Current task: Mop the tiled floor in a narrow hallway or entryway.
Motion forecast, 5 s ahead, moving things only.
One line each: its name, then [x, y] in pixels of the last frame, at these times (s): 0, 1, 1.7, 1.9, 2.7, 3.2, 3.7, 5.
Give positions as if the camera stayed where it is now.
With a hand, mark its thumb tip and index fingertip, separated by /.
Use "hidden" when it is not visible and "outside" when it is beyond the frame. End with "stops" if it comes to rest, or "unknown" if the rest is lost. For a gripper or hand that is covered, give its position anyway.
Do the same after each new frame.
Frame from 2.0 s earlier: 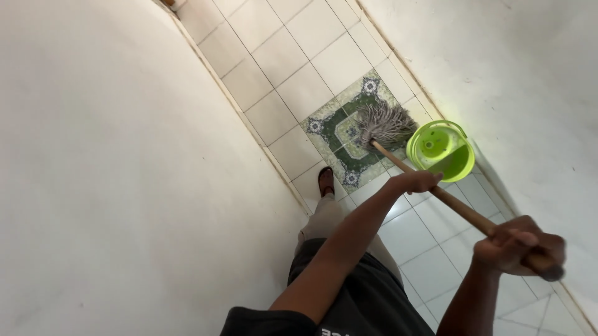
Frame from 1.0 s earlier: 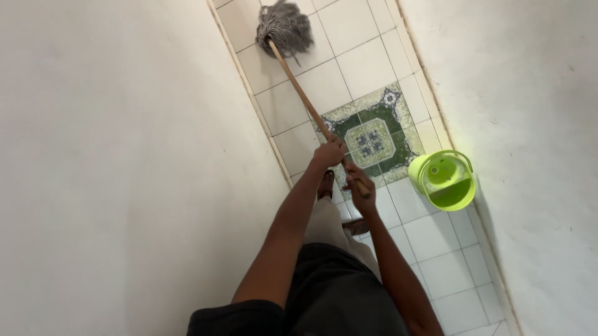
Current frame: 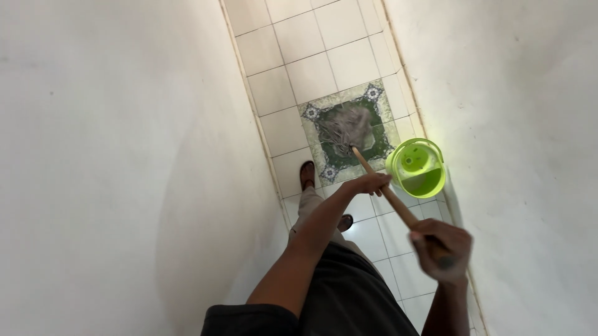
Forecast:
string mop with wooden handle: [374, 175] [298, 82] [297, 122] [313, 155] [372, 206] [342, 145] [321, 130] [397, 199]
left hand: [392, 173]/[386, 185] [329, 107]/[327, 116] [321, 140]/[320, 141] [340, 166]/[338, 167] [383, 190]/[386, 194] [350, 149]/[353, 152] [341, 148]/[337, 150] [392, 195]/[388, 187]
right hand: [406, 230]/[413, 235] [340, 129]/[336, 131] [338, 181]/[340, 184] [380, 223]/[381, 226] [515, 209]/[501, 229] [411, 206]/[409, 218] [369, 198]/[370, 206] [502, 274]/[509, 285]

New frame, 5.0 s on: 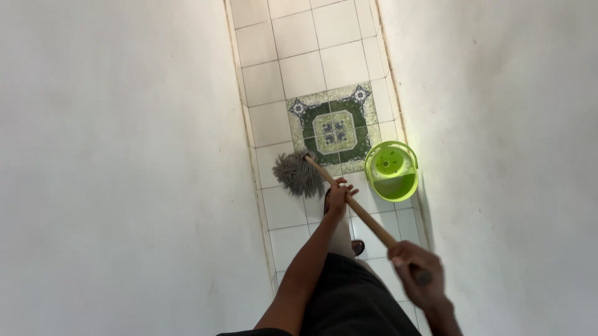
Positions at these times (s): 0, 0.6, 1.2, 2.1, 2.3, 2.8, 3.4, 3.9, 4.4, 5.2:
string mop with wooden handle: [336, 187] [324, 111] [360, 186] [376, 160] [356, 123] [383, 70] [424, 97] [371, 127] [334, 130] [365, 174]
left hand: [347, 189]/[345, 181] [335, 133]/[334, 126] [374, 202]/[361, 193] [376, 177]/[379, 180] [370, 154]/[371, 157] [402, 109]/[401, 118] [421, 129]/[416, 133] [381, 157]/[377, 158] [340, 148]/[339, 150] [369, 178]/[369, 186]
right hand: [392, 256]/[400, 268] [333, 169]/[339, 177] [412, 282]/[403, 281] [426, 230]/[420, 242] [387, 184]/[382, 186] [437, 119]/[431, 124] [496, 139]/[473, 150] [478, 191]/[461, 198] [416, 160]/[405, 166] [369, 243]/[365, 245]

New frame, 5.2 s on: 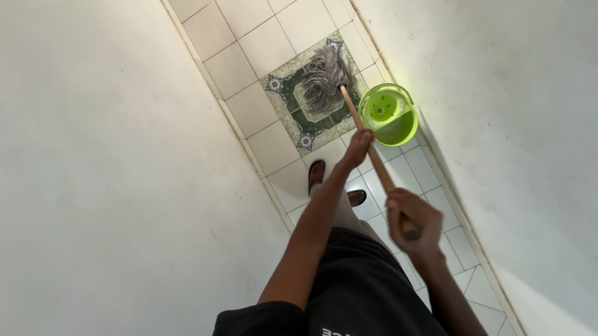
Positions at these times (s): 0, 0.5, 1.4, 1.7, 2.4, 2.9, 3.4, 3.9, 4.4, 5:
string mop with wooden handle: [362, 131] [349, 162] [304, 200] [342, 235] [341, 198] [334, 159] [384, 222] [429, 203] [458, 204] [507, 166]
left hand: [367, 134]/[371, 141] [375, 164]/[373, 170] [323, 198]/[326, 200] [363, 216]/[361, 215] [350, 190]/[347, 183] [362, 190]/[365, 186] [384, 208]/[388, 201] [432, 217]/[423, 212] [566, 202]/[529, 205] outside/[575, 159]
right hand: [387, 202]/[383, 205] [495, 211]/[475, 225] [378, 261]/[375, 278] [442, 273]/[441, 293] [374, 292]/[385, 295] [362, 234]/[366, 233] [442, 304]/[436, 303] [491, 328]/[509, 286] [423, 201]/[414, 190] [495, 155]/[496, 144]

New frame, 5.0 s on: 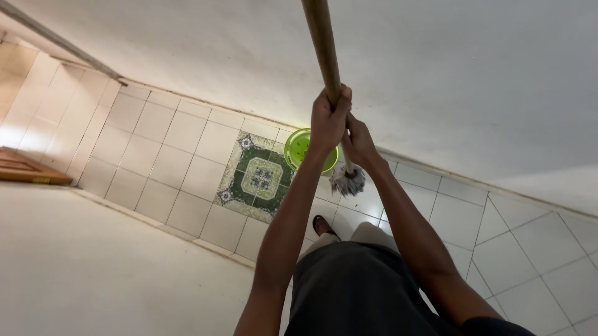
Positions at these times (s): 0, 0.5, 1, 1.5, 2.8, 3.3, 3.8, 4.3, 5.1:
string mop with wooden handle: [341, 126] [324, 92] [315, 89] [282, 99] [283, 132] [300, 129] [310, 94] [322, 83] [353, 97]
left hand: [350, 89]/[352, 97] [337, 76]/[333, 86] [324, 92]/[324, 98] [256, 39]/[264, 67] [289, 115]/[297, 136] [311, 115]/[314, 133] [319, 100]/[317, 97] [334, 88]/[326, 80] [359, 108]/[354, 104]
right hand: [339, 125]/[336, 119] [331, 117]/[328, 94] [325, 88]/[315, 60] [323, 135]/[314, 118] [340, 165]/[338, 164] [333, 144]/[322, 138] [298, 88]/[294, 84] [302, 75]/[318, 85] [344, 96]/[355, 95]

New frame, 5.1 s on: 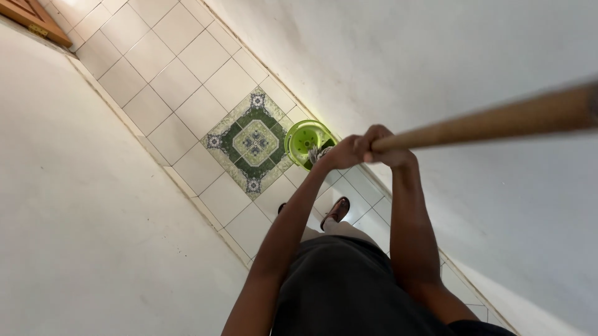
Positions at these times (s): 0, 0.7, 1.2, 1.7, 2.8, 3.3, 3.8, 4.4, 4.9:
string mop with wooden handle: [369, 147] [354, 148] [366, 133] [361, 158] [335, 224] [359, 268] [399, 297] outside outside
lime green mop bucket: [310, 145] [310, 145] [310, 145] [310, 145] [310, 145] [310, 145] [316, 156] [362, 218] [437, 289]
left hand: [371, 155]/[369, 147] [356, 161]/[347, 152] [336, 154]/[330, 146] [328, 153]/[327, 150] [322, 216]/[328, 216] [357, 239]/[357, 240] [386, 268]/[384, 273] [431, 332]/outside outside
right hand: [358, 150]/[370, 153] [353, 171]/[362, 167] [362, 118]/[366, 124] [359, 132]/[362, 134] [328, 222]/[332, 225] outside outside outside outside

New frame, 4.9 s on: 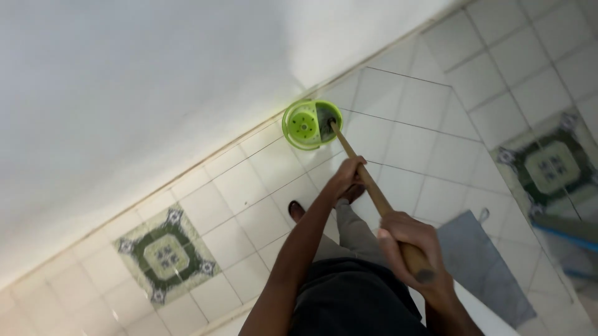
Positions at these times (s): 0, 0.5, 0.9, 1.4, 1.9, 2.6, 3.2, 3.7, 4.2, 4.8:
string mop with wooden handle: [361, 170] [424, 134] [492, 89] [537, 8] outside outside outside outside outside outside
lime green mop bucket: [312, 124] [369, 86] stops
left hand: [364, 159]/[363, 166] [419, 131]/[419, 137] [429, 119]/[427, 124] [424, 94]/[422, 96] [427, 59]/[424, 60] [458, 53]/[452, 55] [455, 48]/[450, 51] [462, 15]/[454, 18] [461, 19]/[455, 22] [453, 21]/[447, 23]
right hand: [385, 227]/[393, 248] [449, 173]/[450, 187] [491, 117]/[511, 127] outside/[552, 16] outside outside outside outside outside outside

